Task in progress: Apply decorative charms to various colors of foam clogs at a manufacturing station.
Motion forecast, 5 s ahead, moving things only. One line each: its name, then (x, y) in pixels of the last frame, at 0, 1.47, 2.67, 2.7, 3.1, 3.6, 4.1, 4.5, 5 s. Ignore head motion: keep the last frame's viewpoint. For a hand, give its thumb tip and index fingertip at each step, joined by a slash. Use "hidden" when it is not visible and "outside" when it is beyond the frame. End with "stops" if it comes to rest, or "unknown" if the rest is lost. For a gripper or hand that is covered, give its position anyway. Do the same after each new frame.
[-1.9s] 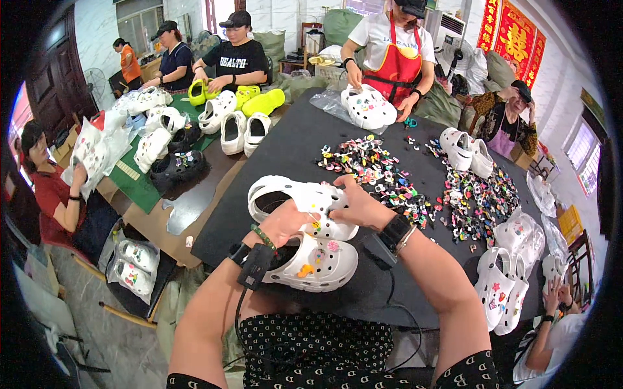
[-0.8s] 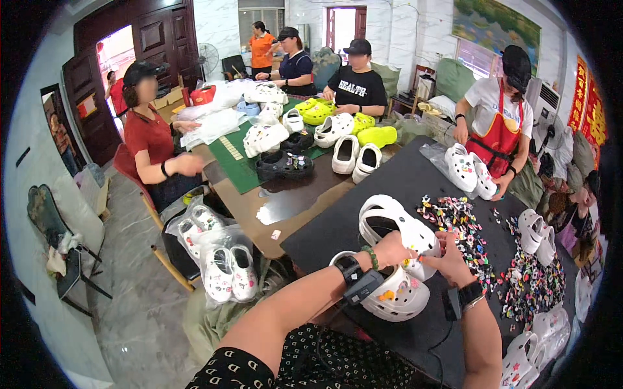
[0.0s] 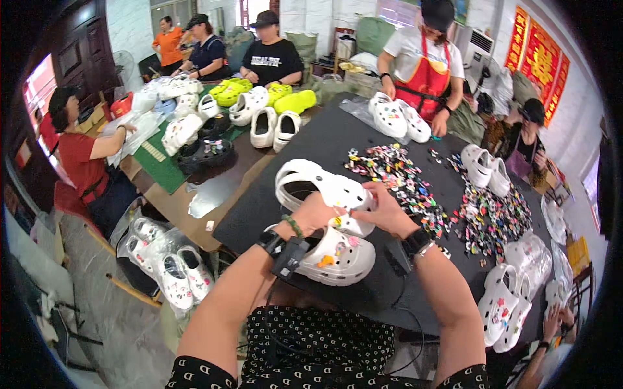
white clog with yellow charms: (326, 194) (316, 200) (317, 198) (317, 197) (313, 196) (311, 200) (284, 185) (220, 99) hidden
white clog with orange and pink charms: (329, 258) (329, 258) (329, 258) (329, 258) (319, 248) (318, 251) (314, 220) (248, 105) (215, 119)
left hand: (344, 212)/(346, 197) (299, 188)/(292, 215) (285, 230)/(281, 203) (285, 230)/(280, 205) (290, 214)/(280, 203) (298, 228)/(288, 207) (284, 211)/(269, 208) (229, 100)/(220, 94) (159, 225)/(158, 223)
right hand: (352, 215)/(361, 186) (387, 251)/(390, 239) (393, 289)/(396, 280) (393, 289)/(395, 280) (392, 289)/(395, 278) (393, 290)/(396, 281) (395, 289)/(397, 280) (399, 290)/(399, 280) (402, 288)/(402, 279)

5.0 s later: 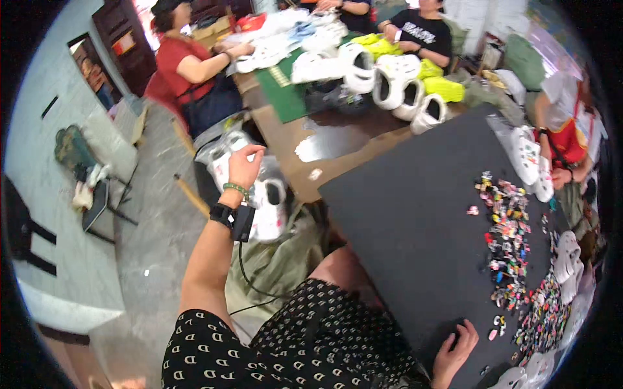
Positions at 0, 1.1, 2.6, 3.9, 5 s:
white clog with pink heart charm: hidden (247, 211) (324, 182) (405, 292) (413, 341)
white clog with pink and brown charms: (271, 209) (275, 218) (397, 184) (441, 253) (455, 298)
clear plastic bag: (263, 206) (262, 209) (367, 171) (426, 286) (388, 237)
left hand: (259, 153)/(258, 150) (264, 223)/(269, 209) (274, 157)/(276, 153) (380, 226)/(376, 215) (342, 141)/(337, 142)
right hand: (452, 338)/(458, 330) (456, 336)/(461, 329) (446, 334)/(454, 326) (443, 314)/(460, 295) (442, 363)/(458, 356)

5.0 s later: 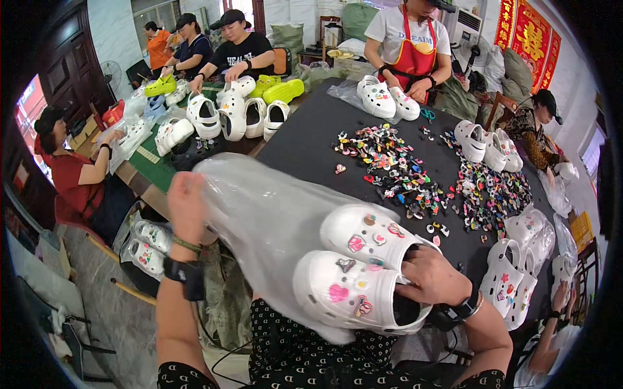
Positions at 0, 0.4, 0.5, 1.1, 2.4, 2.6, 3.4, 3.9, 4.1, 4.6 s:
white clog with pink heart charm: (352, 291) (369, 241) (362, 235) (322, 239) (321, 233) (316, 230) (308, 199) stops
white clog with pink and brown charms: (375, 238) (410, 214) (403, 210) (375, 233) (370, 245) (360, 246) (328, 239) (326, 240) stops
clear plastic bag: (273, 229) (191, 208) (201, 208) (234, 200) hidden hidden hidden hidden hidden hidden
round brown charm: (369, 220) (369, 220) (369, 220) (369, 220) (369, 220) (369, 220) (369, 220) (369, 220) (353, 242) hidden
left hand: (197, 180)/(196, 183) (120, 217)/(117, 220) (144, 228)/(140, 231) (249, 255)/(220, 228) (332, 271)/(326, 247) (333, 253)/(318, 239) (307, 228)/(303, 225) (341, 232)/(345, 222) stops
right hand: (395, 290)/(405, 276) (403, 250)/(417, 250) (391, 243)/(406, 243) (358, 250)/(374, 243) (394, 264)/(395, 257) (379, 271)/(385, 264) (322, 302)/(316, 286) (356, 260)/(365, 239) (347, 255)/(358, 234) (355, 246)/(357, 237)

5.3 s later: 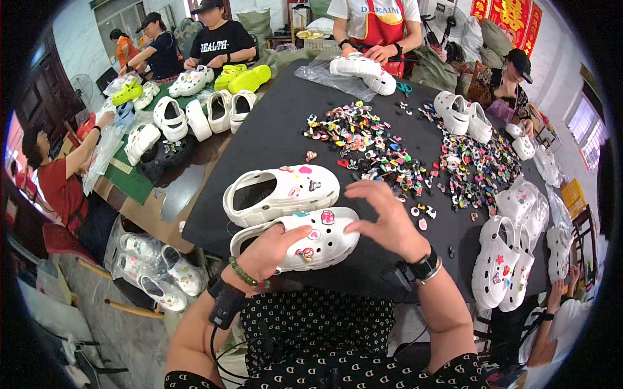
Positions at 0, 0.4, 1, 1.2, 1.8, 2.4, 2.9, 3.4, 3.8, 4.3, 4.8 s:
square pink charm: (328, 217) (329, 221) (332, 200) hidden hidden hidden hidden hidden hidden hidden hidden
left hand: (310, 229)/(319, 223) (311, 238)/(317, 227) (312, 234)/(319, 227) (307, 223)/(304, 232) (297, 174)/(282, 191) (296, 173)/(300, 179) (304, 177)/(300, 178) (300, 184)/(302, 180) (302, 189)/(307, 179) (303, 188)/(308, 179) (306, 184)/(305, 184)
right hand: (349, 228)/(353, 194) (326, 238)/(327, 214) (331, 197)/(329, 198) (355, 178)/(354, 179) (318, 201)/(315, 179) (312, 186)/(313, 182) (319, 168)/(320, 169) (358, 173)/(358, 171) (309, 186)/(311, 170) (311, 169)/(311, 165) (360, 162)/(360, 164)

